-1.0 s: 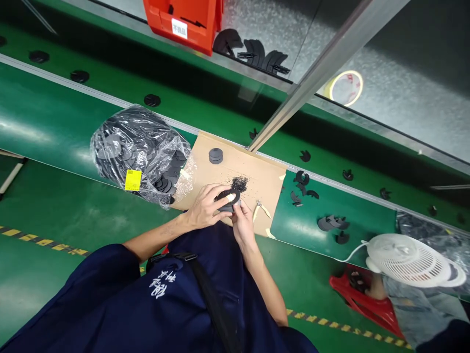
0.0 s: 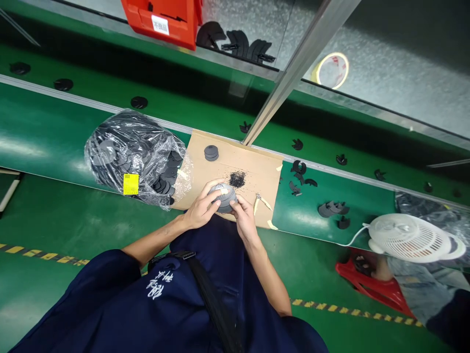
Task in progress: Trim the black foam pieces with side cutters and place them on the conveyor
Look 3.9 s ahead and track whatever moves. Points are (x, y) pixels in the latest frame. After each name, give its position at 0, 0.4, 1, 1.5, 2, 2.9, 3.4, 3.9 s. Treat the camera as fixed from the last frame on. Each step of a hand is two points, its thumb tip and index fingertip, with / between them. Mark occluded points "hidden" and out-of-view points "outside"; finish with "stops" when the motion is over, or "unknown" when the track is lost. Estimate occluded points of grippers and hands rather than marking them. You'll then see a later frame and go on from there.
yellow-handled side cutters: (260, 200) (260, 200) (260, 200) (260, 200) (260, 200) (259, 206) (259, 201) (249, 210)
black curved piece with stem: (227, 201) (227, 199) (229, 197) (233, 205) (232, 209) (220, 200) (224, 200) (231, 203)
left hand: (219, 200)/(228, 191) (220, 198)/(229, 186) (230, 197)/(231, 188) (235, 208)/(242, 196) (237, 212)/(244, 203) (226, 199)/(223, 194) (229, 200)/(227, 197) (233, 207)/(239, 199)
right hand: (229, 197)/(224, 195) (229, 193)/(224, 190) (229, 196)/(227, 195) (233, 206)/(230, 204) (234, 210)/(231, 207) (257, 214)/(264, 203) (257, 198)/(254, 197) (243, 213)/(246, 200)

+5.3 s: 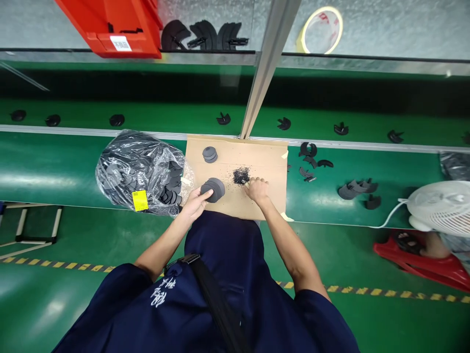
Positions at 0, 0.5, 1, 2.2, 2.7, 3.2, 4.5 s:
yellow-handled side cutters: (250, 181) (243, 199) (245, 204) (248, 186) (252, 193) (253, 196) (238, 191)
black curved piece with stem: (213, 190) (222, 195) (223, 203) (221, 199) (203, 163) (189, 116) (164, 121)
black curved piece with stem: (223, 120) (223, 120) (223, 120) (223, 120) (223, 120) (223, 120) (218, 195)
left hand: (214, 190)/(211, 187) (224, 199)/(218, 194) (226, 205)/(222, 201) (222, 201)/(218, 198) (200, 156)/(200, 161) (194, 119)/(193, 113) (193, 183)/(192, 184)
right hand: (244, 185)/(250, 181) (236, 203)/(237, 194) (241, 205)/(240, 195) (247, 190)/(250, 186) (249, 193)/(252, 189) (249, 198)/(249, 194) (226, 194)/(234, 196)

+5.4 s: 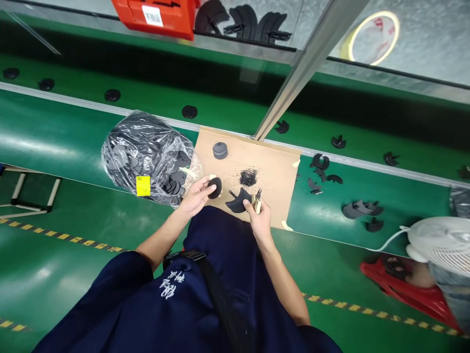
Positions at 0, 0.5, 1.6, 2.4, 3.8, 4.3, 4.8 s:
yellow-handled side cutters: (258, 203) (258, 207) (258, 213) (258, 223) (262, 221) (261, 213) (257, 212)
black curved piece with stem: (239, 202) (237, 202) (235, 203) (233, 214) (233, 210) (230, 211) (229, 208)
black foam half-disc: (214, 187) (231, 193) hidden hidden hidden hidden hidden
left hand: (216, 183)/(217, 178) (235, 192)/(234, 186) (241, 205)/(242, 192) (242, 217)/(245, 208) (240, 216)/(247, 205) (241, 215)/(244, 205) (243, 213)/(244, 206)
right hand: (243, 197)/(247, 203) (242, 198)/(246, 203) (244, 204)/(243, 203) (243, 214)/(241, 213) (248, 213)/(248, 212) (256, 208)/(251, 202) (258, 206)/(254, 211)

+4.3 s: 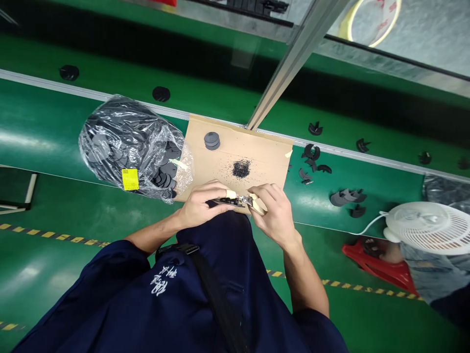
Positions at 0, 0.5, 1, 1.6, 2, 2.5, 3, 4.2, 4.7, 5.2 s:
yellow-handled side cutters: (255, 203) (251, 202) (256, 176) (242, 200) (257, 198) (250, 199) (257, 193) (262, 200) (254, 191) (259, 200)
black curved piece with stem: (224, 202) (224, 199) (239, 176) (230, 187) (230, 198) (229, 200) (232, 196) (236, 191) (227, 178) (204, 105)
left hand: (235, 206)/(238, 196) (237, 204)/(237, 197) (238, 180)/(245, 172) (230, 189)/(233, 181) (232, 198)/(237, 190) (235, 203)/(237, 195) (233, 197)/(236, 187) (241, 191)/(243, 186) (233, 172)/(231, 175) (213, 99)/(214, 100)
right hand: (249, 198)/(245, 193) (252, 196)/(248, 201) (259, 177)/(258, 174) (243, 193)/(237, 192) (253, 192)/(247, 188) (253, 191)/(248, 195) (259, 187)/(253, 188) (250, 194)/(249, 193) (251, 187)/(248, 181) (258, 196)/(254, 196)

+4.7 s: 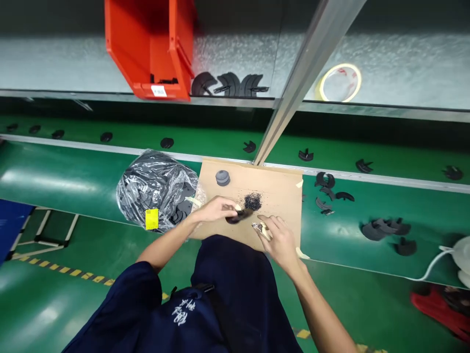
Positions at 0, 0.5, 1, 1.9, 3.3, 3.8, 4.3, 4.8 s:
yellow-handled side cutters: (262, 230) (270, 238) (278, 228) (255, 233) (262, 247) (265, 252) (263, 265) (261, 278)
black curved piece with stem: (236, 216) (239, 136) (187, 165) stops
black curved piece with stem: (249, 147) (249, 147) (250, 144) (240, 238) (243, 244) (241, 244) (237, 256) (239, 264)
left hand: (239, 211)/(238, 213) (219, 146)/(221, 147) (243, 146)/(244, 148) (186, 202)/(191, 202) (238, 240)/(241, 233) (239, 242)/(240, 230) (243, 260)/(247, 247) (241, 269)/(250, 259)
right hand: (258, 227)/(255, 220) (268, 233)/(265, 234) (273, 224)/(267, 220) (236, 232)/(240, 231) (242, 242)/(244, 238) (242, 246)/(247, 239) (246, 255)/(244, 254) (245, 265)/(242, 265)

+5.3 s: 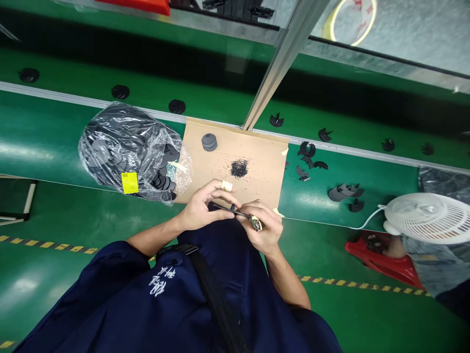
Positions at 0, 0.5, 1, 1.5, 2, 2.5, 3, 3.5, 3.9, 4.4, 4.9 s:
yellow-handled side cutters: (255, 223) (253, 207) (248, 204) (255, 172) (256, 168) (248, 184) (248, 187) (244, 186) (250, 175) (257, 175) (257, 175)
black curved piece with stem: (229, 209) (222, 204) (221, 203) (229, 179) (239, 170) (228, 175) (226, 186) (226, 186) (230, 181) (227, 170) (238, 166)
left hand: (235, 214)/(237, 196) (236, 212)/(235, 203) (237, 212)/(237, 199) (236, 180)/(238, 169) (239, 170)/(242, 164) (233, 179)/(230, 173) (235, 190)/(231, 183) (233, 188)/(232, 182) (234, 184)/(234, 171) (233, 172)/(232, 165) (236, 162)/(231, 167)
right hand: (236, 215)/(235, 212) (246, 202)/(242, 197) (246, 197)/(244, 194) (261, 172)/(258, 171) (262, 170)/(259, 167) (240, 180)/(237, 182) (248, 183)/(243, 181) (248, 179)/(244, 180) (254, 173)/(250, 175) (241, 175)/(242, 170) (246, 170)/(247, 174)

